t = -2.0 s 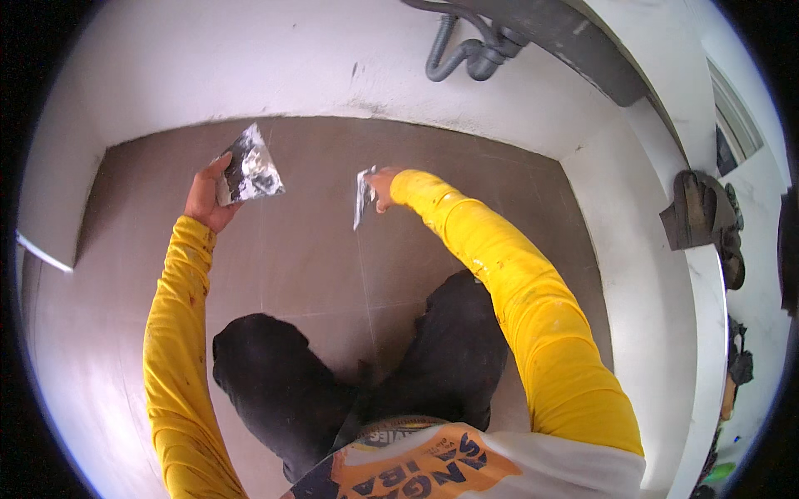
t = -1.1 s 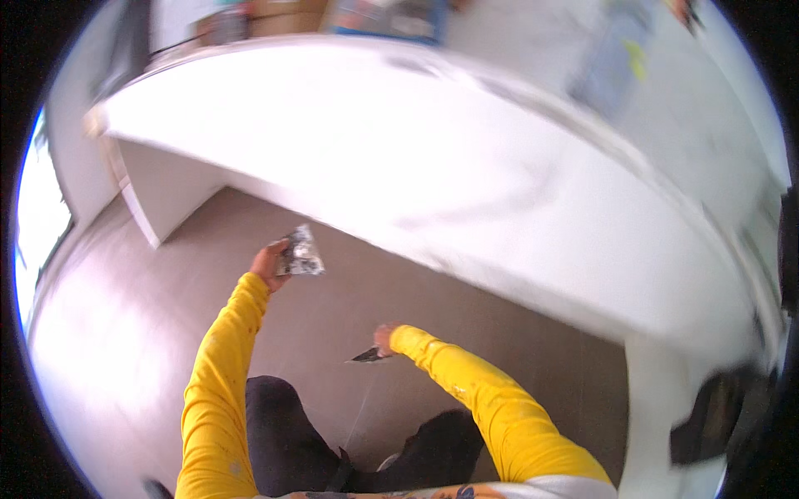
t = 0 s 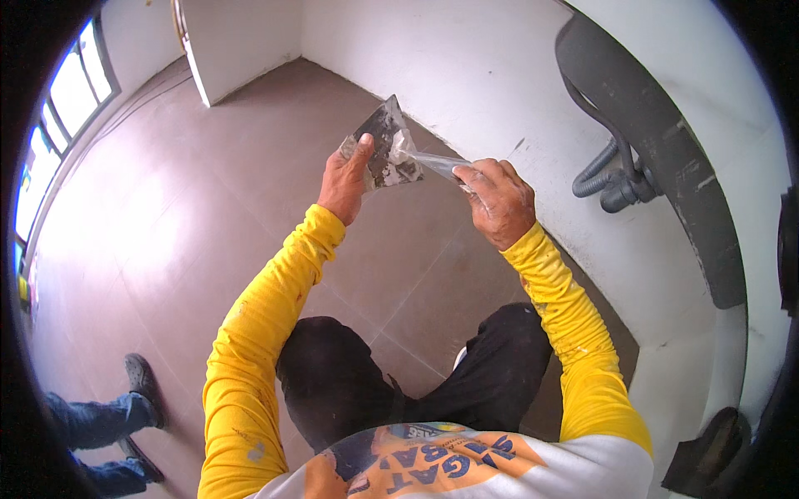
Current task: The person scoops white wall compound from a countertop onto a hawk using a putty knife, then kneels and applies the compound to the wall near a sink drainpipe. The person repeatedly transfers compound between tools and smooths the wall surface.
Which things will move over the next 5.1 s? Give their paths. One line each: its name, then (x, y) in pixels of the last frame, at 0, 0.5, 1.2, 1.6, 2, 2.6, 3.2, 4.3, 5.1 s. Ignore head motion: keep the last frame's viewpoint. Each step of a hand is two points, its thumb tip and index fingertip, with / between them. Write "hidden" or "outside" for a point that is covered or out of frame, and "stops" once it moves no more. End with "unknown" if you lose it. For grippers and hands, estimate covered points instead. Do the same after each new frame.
wide metal putty knife: (386, 147) (396, 143) (359, 180) (388, 248) (388, 237) (392, 234) (389, 236) (388, 232) (343, 183)
wide metal putty knife: (443, 167) (450, 154) (557, 253) (654, 170) (644, 155) (638, 154) (629, 159) (549, 313) (448, 222)
left hand: (364, 135)/(381, 144) (385, 143)/(395, 143) (348, 166)/(363, 180) (381, 226)/(398, 249) (379, 215)/(392, 239) (383, 215)/(396, 236) (379, 215)/(391, 236) (375, 211)/(388, 223) (307, 167)/(334, 163)
right hand: (472, 190)/(462, 167) (480, 179)/(463, 155) (565, 273)/(561, 256) (655, 197)/(658, 201) (653, 170)/(657, 175) (649, 166)/(655, 171) (637, 184)/(645, 191) (562, 312)/(565, 309) (462, 230)/(467, 217)

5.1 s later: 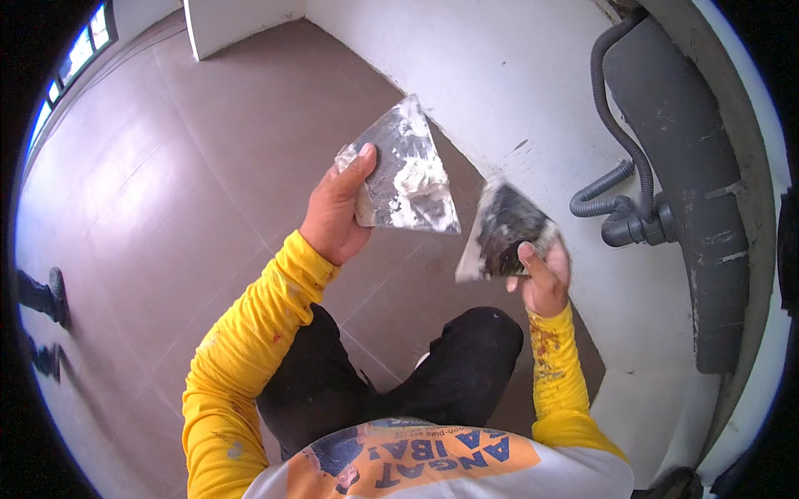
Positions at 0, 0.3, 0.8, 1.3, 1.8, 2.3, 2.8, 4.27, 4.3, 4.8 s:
wide metal putty knife: (404, 173) (408, 156) (450, 199) (438, 206) (438, 212) stops
wide metal putty knife: (503, 233) (493, 218) (531, 197) (616, 280) (661, 181) (661, 179) (654, 187) (658, 193) (659, 195) (659, 180)
left hand: (365, 145)/(392, 146) (374, 160)/(392, 153) (431, 213)/(439, 185) (424, 202)/(426, 197) (431, 209)/(430, 209) (430, 208)/(430, 207) (436, 211)/(434, 213) stops
right hand: (521, 246)/(520, 230) (509, 248)/(522, 235) (530, 235)/(537, 226) (615, 299)/(621, 291) (664, 194)/(678, 190) (664, 182)/(678, 182) (657, 195)/(671, 198) (654, 210)/(661, 216) (655, 211)/(661, 217) (657, 189)/(665, 191)

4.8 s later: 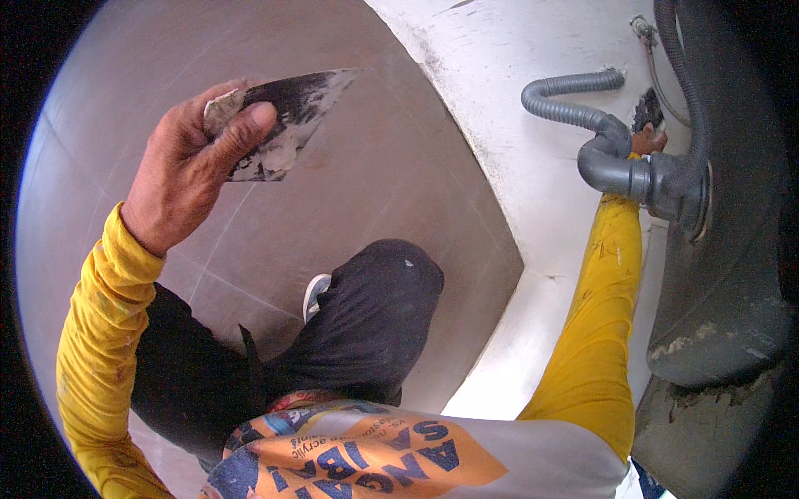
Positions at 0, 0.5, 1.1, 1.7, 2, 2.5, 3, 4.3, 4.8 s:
wide metal putty knife: (282, 125) (285, 129) (281, 128) (275, 124) (279, 126) (237, 123) (150, 119) (258, 136) (267, 134)
wide metal putty knife: (648, 111) (638, 86) (636, 116) (632, 115) (629, 115) (499, 255) (320, 243) (612, 114) (608, 105)
left hand: (271, 114)/(281, 113) (272, 118)/(287, 113) (272, 114)/(280, 117) (268, 108)/(276, 112) (267, 108)/(277, 110) (199, 77)/(241, 100) (78, 139)/(172, 127) (228, 119)/(249, 117) (241, 112)/(257, 118)
right hand: (644, 119)/(651, 125) (646, 101)/(654, 103) (627, 131)/(636, 143) (615, 128)/(630, 139) (611, 125)/(629, 135) (513, 279)/(507, 257) (354, 280)/(373, 247) (596, 122)/(611, 118) (592, 118)/(596, 110)

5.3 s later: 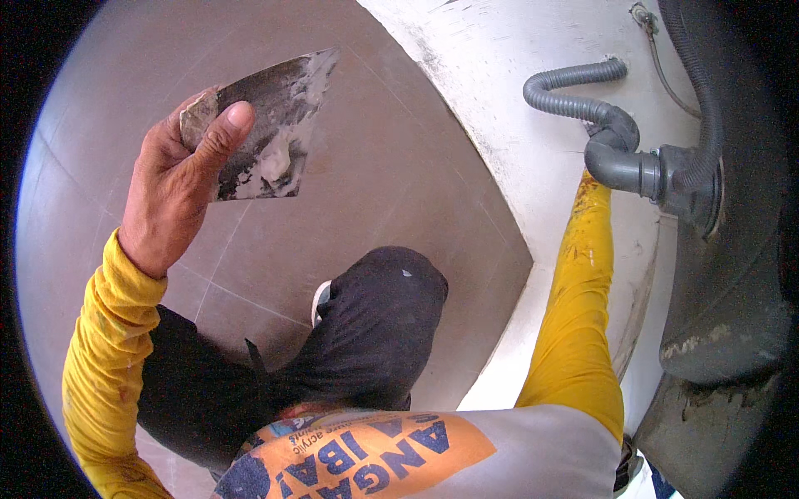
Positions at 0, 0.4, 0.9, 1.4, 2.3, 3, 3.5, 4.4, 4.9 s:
wide metal putty knife: (267, 130) (273, 129) (281, 131) (289, 130) (290, 136) (229, 137) (210, 140) (230, 126) (238, 129)
wide metal putty knife: (624, 96) (633, 95) (633, 98) (640, 100) (641, 92) (449, 194) (586, 51) (605, 42) (573, 21)
left hand: (243, 108)/(258, 115) (250, 108)/(267, 117) (257, 107)/(274, 117) (271, 108)/(278, 118) (268, 112)/(282, 123) (186, 110)/(229, 115) (165, 125)/(208, 115) (198, 105)/(225, 116) (204, 107)/(229, 117)
right hand: (605, 118)/(611, 117) (634, 109)/(642, 111) (628, 108)/(638, 113) (636, 113)/(645, 121) (648, 100)/(660, 110) (467, 204)/(483, 190) (555, 52)/(570, 64) (593, 38)/(593, 48) (571, 33)/(578, 43)

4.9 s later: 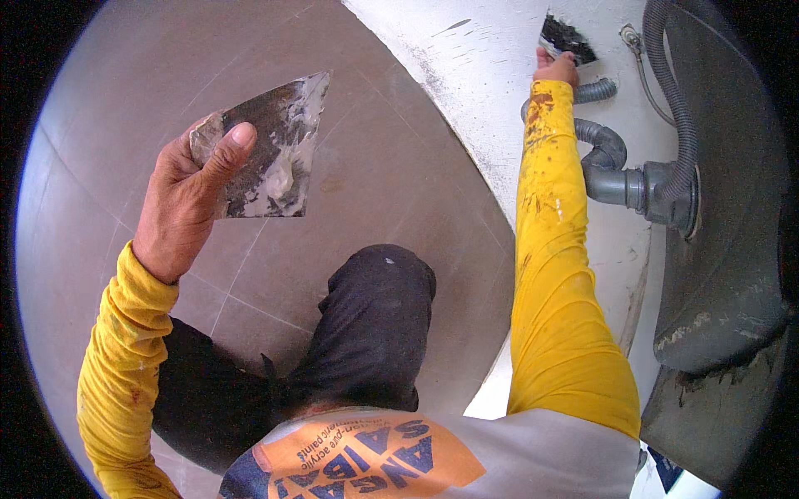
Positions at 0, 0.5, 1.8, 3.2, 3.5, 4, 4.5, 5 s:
wide metal putty knife: (270, 150) (271, 151) (277, 148) (308, 166) (263, 103) (439, 208) (315, 155) (303, 168)
wide metal putty knife: (566, 40) (481, 64) (600, 79) (406, 122) (418, 173) (474, 178) (490, 242) (446, 149)
left hand: (244, 129)/(258, 137) (239, 127)/(263, 138) (250, 126)/(272, 141) (236, 135)/(285, 118) (240, 209)/(227, 87) (369, 247)/(466, 235) (240, 120)/(300, 102) (220, 143)/(276, 129)
right hand: (564, 52)/(571, 61) (498, 81)/(495, 76) (579, 77)/(598, 90) (443, 172)/(421, 137) (468, 177)/(448, 177) (504, 177)/(494, 173) (493, 262)/(541, 302) (471, 188)/(460, 144)

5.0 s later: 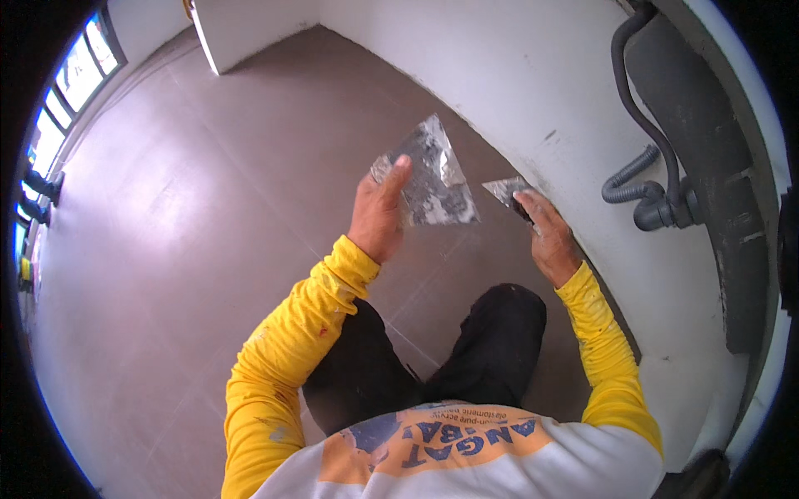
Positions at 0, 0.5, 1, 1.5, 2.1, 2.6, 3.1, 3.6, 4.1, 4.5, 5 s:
wide metal putty knife: (432, 178) (429, 172) (427, 189) (444, 203) (447, 206) (452, 205) stops
wide metal putty knife: (512, 196) (472, 205) (539, 168) (641, 155) (635, 152) (629, 150) (633, 137) (650, 149) (624, 153) (639, 148) hidden
left hand: (404, 158)/(422, 166) (423, 169)/(428, 162) (390, 189)/(396, 171) (430, 189)/(440, 196) (434, 192)/(439, 199) (440, 187)/(447, 201) (443, 195)/(448, 202) (445, 190)/(453, 204) (439, 194)/(447, 200) (440, 187)/(450, 197) (442, 189)/(450, 195)
right hand: (535, 224)/(517, 189) (512, 235)/(479, 205) (543, 182)/(541, 187) (610, 154)/(629, 155) (618, 132)/(627, 139) (606, 149)/(634, 155) (605, 142)/(622, 138) (625, 153)/(633, 153) (622, 133)/(625, 138) (618, 152)/(625, 153) (622, 141)/(638, 146)

